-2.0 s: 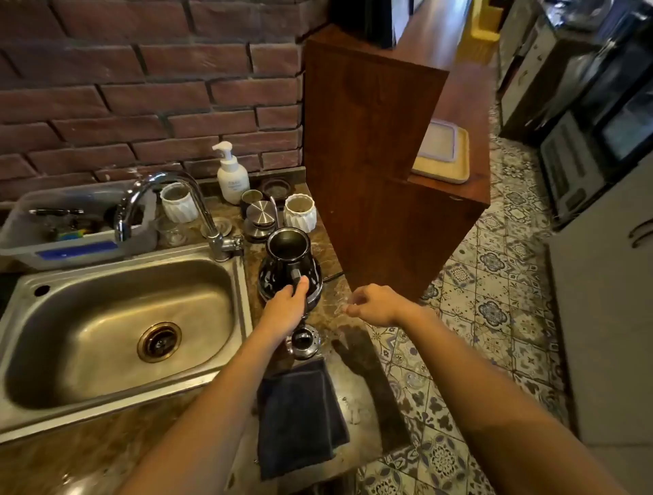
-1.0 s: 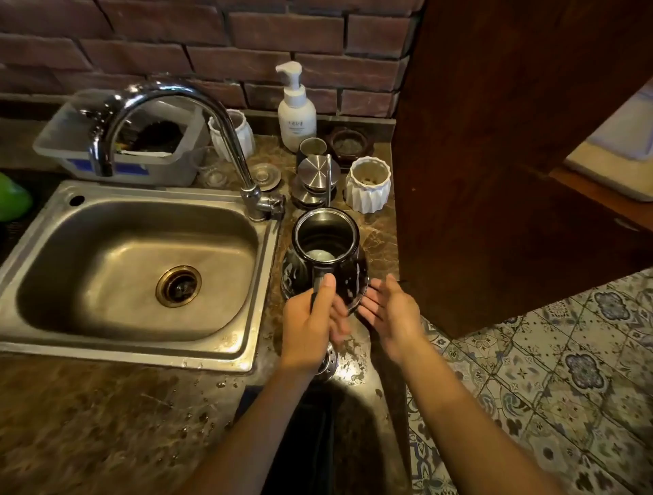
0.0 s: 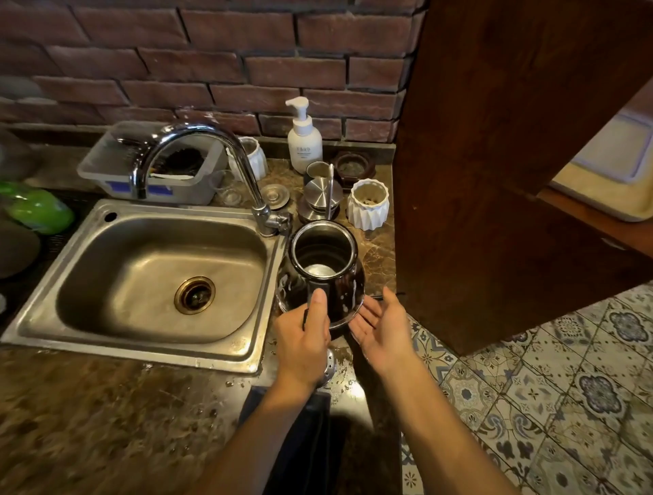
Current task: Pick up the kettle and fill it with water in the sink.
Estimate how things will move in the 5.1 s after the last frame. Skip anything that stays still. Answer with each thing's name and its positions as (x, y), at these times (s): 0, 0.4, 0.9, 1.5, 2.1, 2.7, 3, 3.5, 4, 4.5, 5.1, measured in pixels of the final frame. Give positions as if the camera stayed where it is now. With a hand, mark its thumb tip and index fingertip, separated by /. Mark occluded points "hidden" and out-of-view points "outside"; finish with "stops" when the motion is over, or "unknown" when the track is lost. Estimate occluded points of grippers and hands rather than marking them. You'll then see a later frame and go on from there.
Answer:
black gooseneck kettle: (321, 274) (312, 292) (247, 334) (46, 432) outside (17, 325) (45, 299) (85, 257) (118, 249) (113, 232) (111, 238)
left hand: (321, 292)/(328, 338) (307, 309)/(322, 366) (240, 358)/(258, 423) (26, 473)/outside outside (3, 345)/(31, 408) (32, 317)/(58, 372) (80, 264)/(93, 310) (112, 248)/(112, 294) (115, 229)/(108, 275) (95, 236)/(109, 284)
right hand: (379, 289)/(351, 296) (376, 312)/(352, 309) (339, 341)/(316, 335) (237, 395)/(209, 395) (156, 407)/(145, 396) (177, 323)/(155, 326) (185, 305)/(170, 308) (190, 286)/(178, 291) (243, 245)/(279, 249) (281, 222)/(284, 225) (290, 226)/(293, 223)

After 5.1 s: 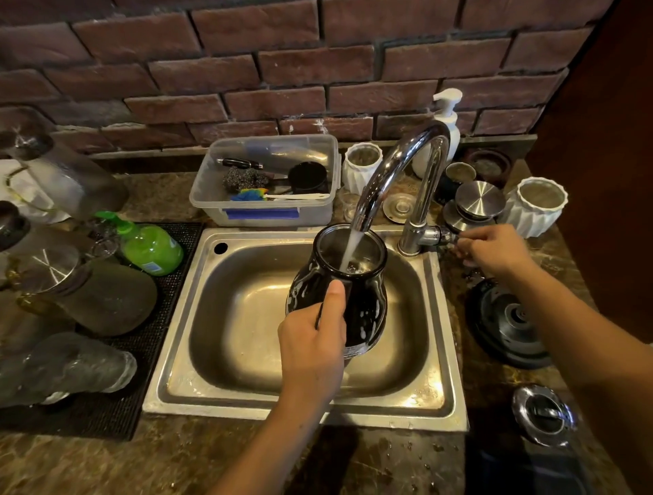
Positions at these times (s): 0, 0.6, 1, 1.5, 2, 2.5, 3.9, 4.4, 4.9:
black gooseneck kettle: (341, 289) (340, 302) (339, 304) (340, 297) (344, 295) (342, 295) (350, 295) (333, 336) (294, 446)
left hand: (340, 290)/(334, 348) (337, 299)/(333, 355) (338, 299)/(333, 353) (340, 294)/(337, 347) (339, 293)/(342, 349) (338, 292)/(337, 339) (330, 296)/(338, 350) (304, 335)/(323, 393) (271, 435)/outside
right hand: (461, 242)/(456, 238) (458, 243)/(455, 241) (456, 240)/(453, 239) (451, 243)/(447, 243) (451, 241)/(446, 242) (456, 235)/(449, 245) (413, 291)/(433, 256) (373, 339)/(359, 328) (363, 394)/(335, 384)

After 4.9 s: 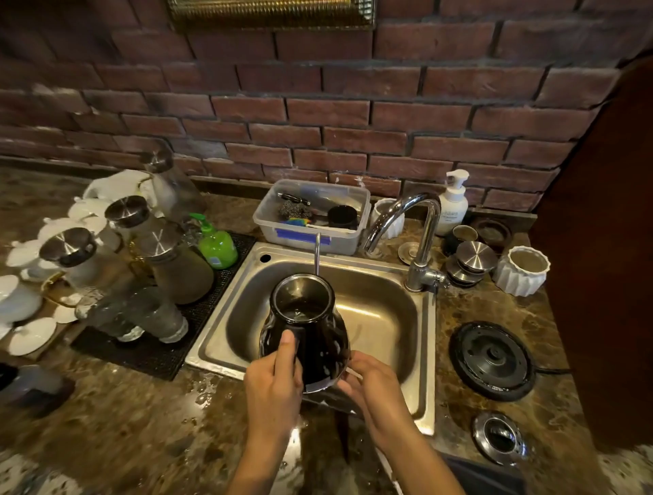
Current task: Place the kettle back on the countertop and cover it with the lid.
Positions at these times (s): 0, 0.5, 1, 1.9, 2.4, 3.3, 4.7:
black gooseneck kettle: (305, 332) (270, 377) (258, 417) (271, 435) (260, 436) stops
left hand: (291, 338)/(298, 393) (240, 397)/(242, 456) (214, 447)/outside (243, 484)/outside (223, 469)/outside outside/(214, 477) (485, 430)/(483, 433)
right hand: (350, 364)/(332, 353) (314, 419)/(297, 403) (297, 456)/(284, 438) (309, 467)/(301, 454) (306, 462)/(294, 452) (319, 457)/(309, 451) (516, 441)/(503, 417)

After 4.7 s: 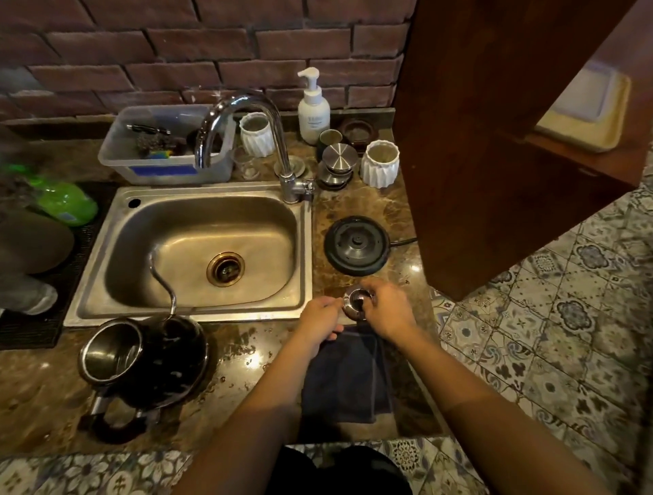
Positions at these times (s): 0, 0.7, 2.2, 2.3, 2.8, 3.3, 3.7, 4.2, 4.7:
round steel kettle lid: (357, 303) (355, 304) (196, 358) (172, 367) (94, 372) (82, 364) (84, 361) (96, 355) (106, 350)
left hand: (341, 299)/(344, 302) (332, 300)/(341, 305) (159, 366)/(177, 367) (133, 377)/(152, 378) (55, 394)/(77, 369) (59, 386)/(63, 377) (68, 382)/(53, 390) (62, 382)/(67, 361) (80, 373)/(76, 341)
right hand: (366, 300)/(360, 287) (364, 299)/(359, 290) (203, 362)/(204, 342) (179, 372)/(179, 351) (94, 379)/(94, 358) (78, 362)/(81, 347) (83, 356)/(84, 342) (90, 352)/(93, 336) (96, 365)/(107, 334)

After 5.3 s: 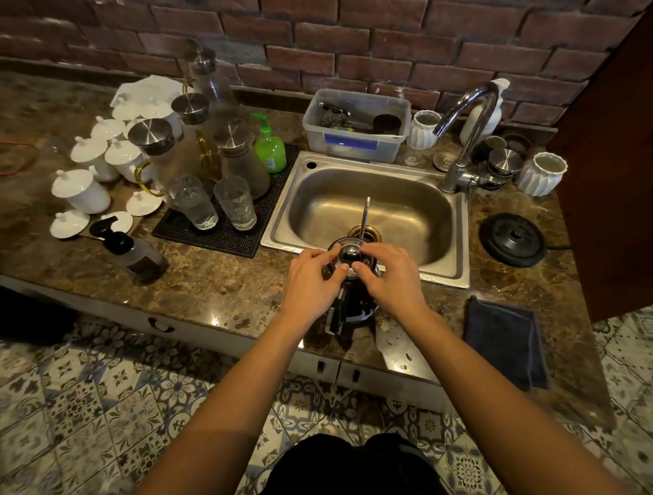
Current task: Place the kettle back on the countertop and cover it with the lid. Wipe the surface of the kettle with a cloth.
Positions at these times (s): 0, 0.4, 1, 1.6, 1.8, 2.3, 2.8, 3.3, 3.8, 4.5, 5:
round steel kettle lid: (350, 256) (351, 257) (368, 261) stops
dark grey cloth: (504, 341) (504, 341) (504, 341) (504, 341) (508, 339) (509, 340) (516, 338) (552, 327) (535, 293) (435, 266) (397, 286)
left hand: (345, 263)/(335, 243) (345, 263)/(335, 241) (386, 274)/(387, 264) (474, 352)/(470, 336) (471, 361)/(462, 353) (486, 351)/(486, 356) (514, 344)/(517, 324) (562, 296)/(559, 289) (530, 264)/(528, 266) (427, 237)/(427, 238) (391, 259)/(390, 261)
right hand: (357, 265)/(361, 249) (356, 263)/(361, 247) (408, 288)/(408, 271) (508, 358)/(504, 345) (510, 370)/(502, 359) (487, 377)/(490, 358) (528, 345)/(526, 333) (580, 301)/(568, 290) (553, 268)/(540, 258) (442, 238)/(435, 235) (397, 262)/(392, 262)

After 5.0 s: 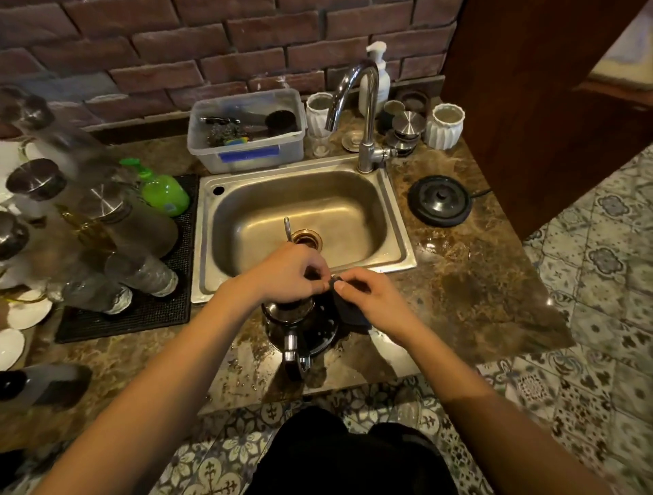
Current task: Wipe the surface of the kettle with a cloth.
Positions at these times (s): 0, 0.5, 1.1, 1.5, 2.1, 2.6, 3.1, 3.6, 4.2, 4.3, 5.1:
black gooseneck kettle: (300, 322) (300, 322) (299, 322) (308, 324) (308, 323) (300, 323) (302, 325) (310, 325) (308, 321) (310, 317) (324, 386)
dark grey cloth: (347, 306) (332, 329) (330, 312) (315, 289) (317, 288) (328, 310) (334, 316) (315, 284) (324, 341) (318, 353) (370, 370)
left hand: (329, 285)/(329, 285) (326, 299)/(332, 296) (307, 255)/(310, 265) (303, 254)/(307, 254) (301, 253)/(308, 251) (299, 255)/(306, 257) (299, 252)/(304, 258) (306, 252)/(305, 253) (305, 251)/(304, 257) (302, 252)/(304, 258) (365, 302)/(366, 292)
right hand: (336, 285)/(331, 285) (320, 280)/(308, 283) (317, 324)/(327, 295) (310, 279)/(303, 265) (302, 278)/(299, 277) (313, 322)/(326, 290) (321, 326)/(332, 299) (314, 279)/(308, 268) (328, 349)/(324, 327) (333, 354)/(318, 339) (406, 343)/(368, 330)

